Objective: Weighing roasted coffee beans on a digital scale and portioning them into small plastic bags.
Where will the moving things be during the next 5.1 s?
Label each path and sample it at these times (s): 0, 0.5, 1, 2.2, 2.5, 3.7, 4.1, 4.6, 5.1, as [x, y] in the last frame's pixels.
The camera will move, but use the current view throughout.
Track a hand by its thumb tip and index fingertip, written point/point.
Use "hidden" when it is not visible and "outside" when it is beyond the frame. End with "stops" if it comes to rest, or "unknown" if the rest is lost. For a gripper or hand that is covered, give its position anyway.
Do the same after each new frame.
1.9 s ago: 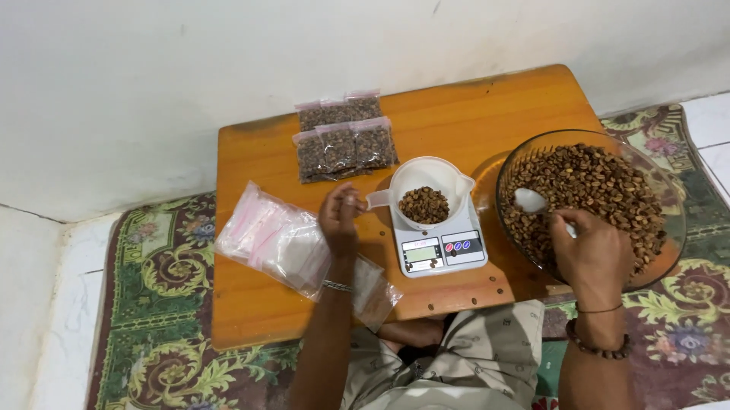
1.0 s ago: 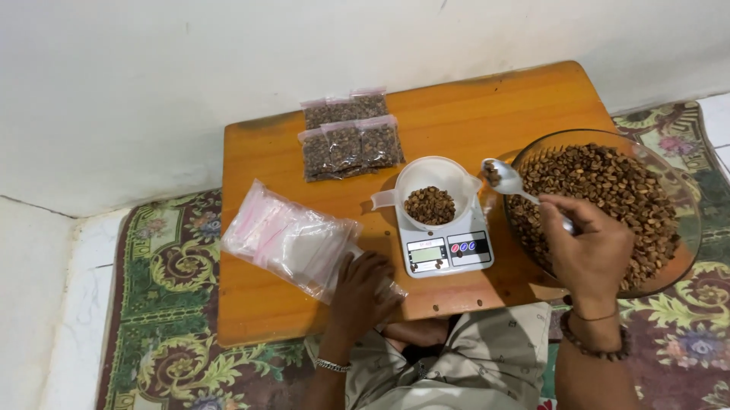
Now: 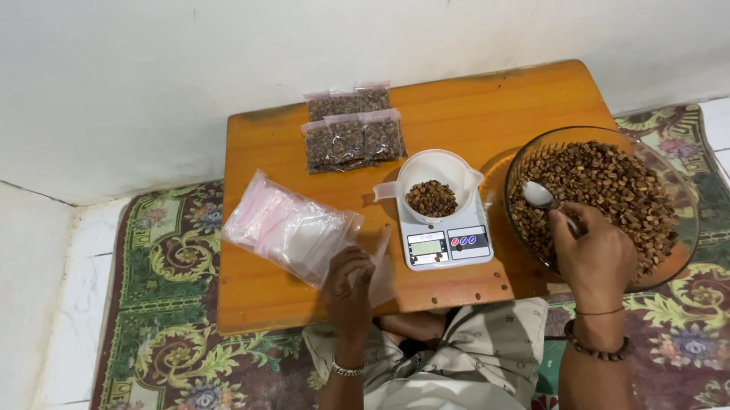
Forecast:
translucent plastic measuring cup: [435, 186] [435, 186] [435, 186] [435, 186] [435, 186] [435, 186] [434, 182] [428, 191] [450, 209]
small clear zip bag: [378, 269] [342, 272] [387, 276] [439, 272] [445, 273] [452, 291] [456, 299] [443, 290] [445, 286]
left hand: [374, 265]/[369, 263] [311, 256]/[313, 255] [355, 259]/[358, 252] [431, 273]/[430, 264] [440, 281]/[447, 272] [435, 293]/[433, 288] [441, 297]/[434, 290] [425, 287]/[416, 283] [438, 273]/[430, 272]
right hand: [558, 216]/[572, 210] [570, 212]/[582, 198] [432, 282]/[414, 266] [446, 280]/[447, 280] [451, 282]/[458, 288] [478, 255]/[470, 255] [445, 178]/[449, 163] [442, 161]/[446, 161] [493, 204]/[486, 167]

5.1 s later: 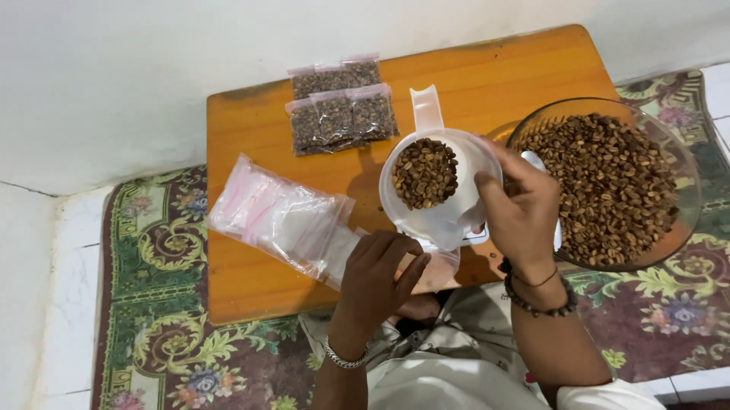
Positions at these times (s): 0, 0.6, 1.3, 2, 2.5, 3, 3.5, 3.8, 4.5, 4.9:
translucent plastic measuring cup: [440, 186] [462, 179] [466, 174] [475, 175] [478, 178] [478, 180] stops
small clear zip bag: [435, 265] [446, 265] [447, 263] [451, 267] [452, 266] [452, 263] stops
left hand: [428, 252]/[419, 252] [439, 256]/[428, 255] [438, 254]/[430, 251] [441, 253]/[432, 252] [445, 254]/[434, 255] stops
right hand: [484, 178]/[477, 140] [509, 183]/[513, 143] [518, 196]/[518, 170] [516, 215]/[523, 177] [518, 215]/[525, 184] [518, 222]/[525, 190] [513, 222]/[521, 193] [519, 214]/[520, 198] [511, 230]/[518, 202] [509, 231]/[521, 201]

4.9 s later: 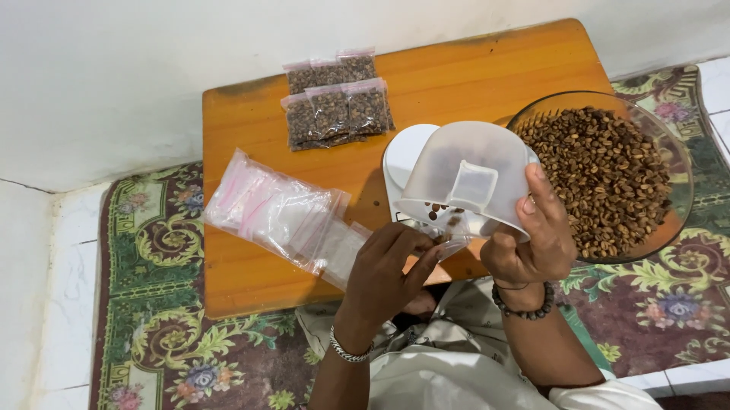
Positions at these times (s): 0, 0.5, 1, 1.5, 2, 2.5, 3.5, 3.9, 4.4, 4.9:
translucent plastic measuring cup: [469, 178] [469, 181] [470, 183] [470, 183] [472, 184] [470, 187] [475, 187] [471, 194] [466, 213] [480, 162]
small clear zip bag: [445, 252] [444, 252] [446, 252] [445, 251] [446, 249] [446, 248] [446, 247] [442, 251] [443, 242] [443, 233]
left hand: [441, 247]/[430, 249] [440, 245]/[428, 247] [441, 246]/[429, 248] [442, 249]/[431, 249] [441, 250]/[430, 251] [442, 249]/[431, 250] [445, 256]/[434, 250] [445, 253]/[430, 251] [426, 261]/[430, 233] [437, 244]/[427, 245]
right hand: [502, 223]/[514, 193] [498, 234]/[513, 197] [496, 233]/[513, 203] [497, 237]/[516, 206] [494, 235]/[517, 210] [494, 247]/[518, 215] [505, 239]/[524, 219] [489, 240]/[516, 231] [497, 262]/[502, 257] [521, 185]/[541, 149]

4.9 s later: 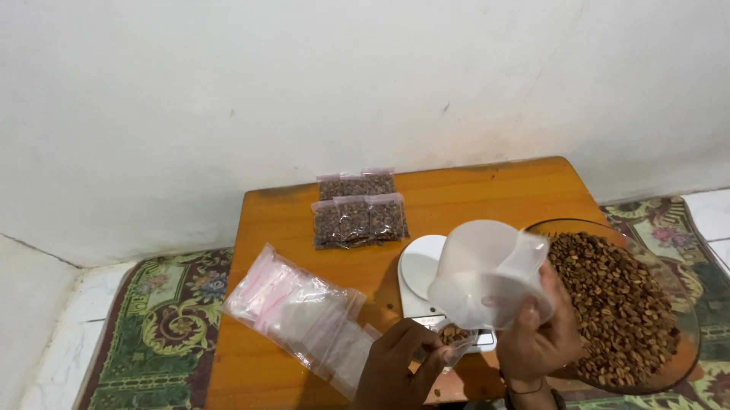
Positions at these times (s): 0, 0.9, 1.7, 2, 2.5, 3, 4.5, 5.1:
translucent plastic measuring cup: [488, 276] [443, 252] stops
small clear zip bag: [454, 341] [416, 328] [417, 333] [414, 330] [428, 344] [429, 370] stops
left hand: [448, 352]/[438, 351] [414, 346]/[403, 346] [417, 349]/[406, 349] [412, 342]/[403, 343] [432, 360]/[424, 354] [428, 357]/[431, 344] [419, 358]/[422, 347] [418, 359]/[422, 348]
right hand: [527, 300]/[543, 269] [471, 264]/[475, 237] [473, 264]/[486, 236] [487, 274]/[515, 236] [441, 353]/[429, 331] [458, 359]/[447, 352] [456, 358]/[448, 350] [460, 358]/[453, 354]

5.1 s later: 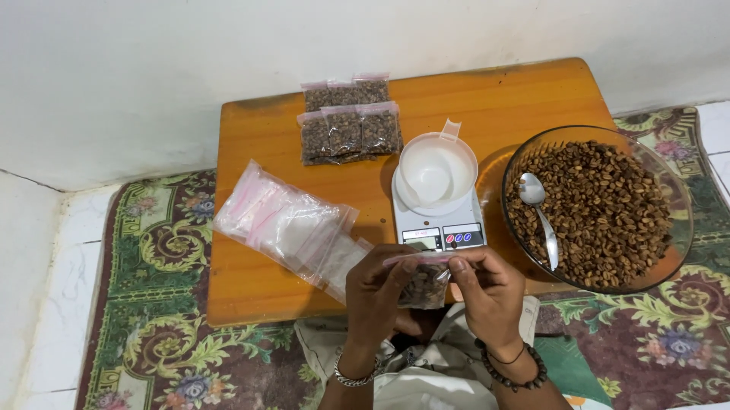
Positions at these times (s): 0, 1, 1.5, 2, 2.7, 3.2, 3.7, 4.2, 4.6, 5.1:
left hand: [414, 265]/[418, 256] [417, 264]/[420, 257] [436, 275]/[426, 251] [430, 276]/[423, 250] [428, 275]/[422, 251] [429, 273]/[415, 239] stops
right hand: [454, 265]/[447, 262] [456, 263]/[455, 260] [439, 272]/[438, 266] [435, 274]/[435, 269] [437, 273]/[434, 266] [434, 272]/[432, 262] [433, 273]/[431, 264] [444, 266]/[444, 260] [446, 268]/[445, 261] [440, 267]/[440, 257]

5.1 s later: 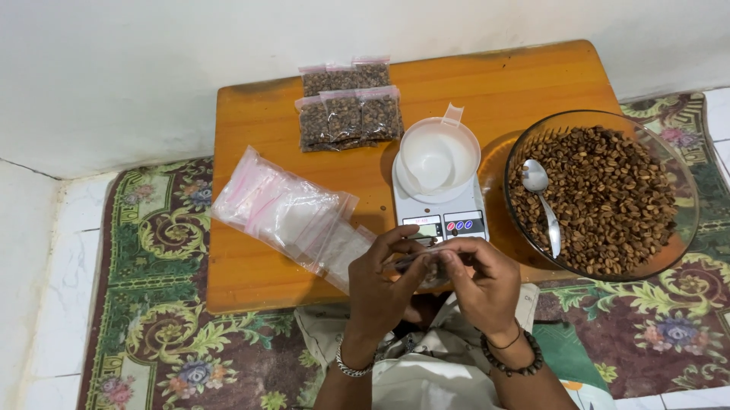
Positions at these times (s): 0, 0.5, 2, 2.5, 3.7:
small clear zip bag: [431, 268] [435, 263] [431, 272] [431, 272] [485, 252]
left hand: [430, 265]/[416, 229] [412, 259]/[395, 239] [437, 271]/[426, 233] [438, 271]/[429, 236] [473, 316]/[442, 236]
right hand: [441, 258]/[441, 248] [466, 248]/[464, 241] [445, 265]/[443, 262] [445, 268]/[443, 265] [537, 225]/[530, 231]

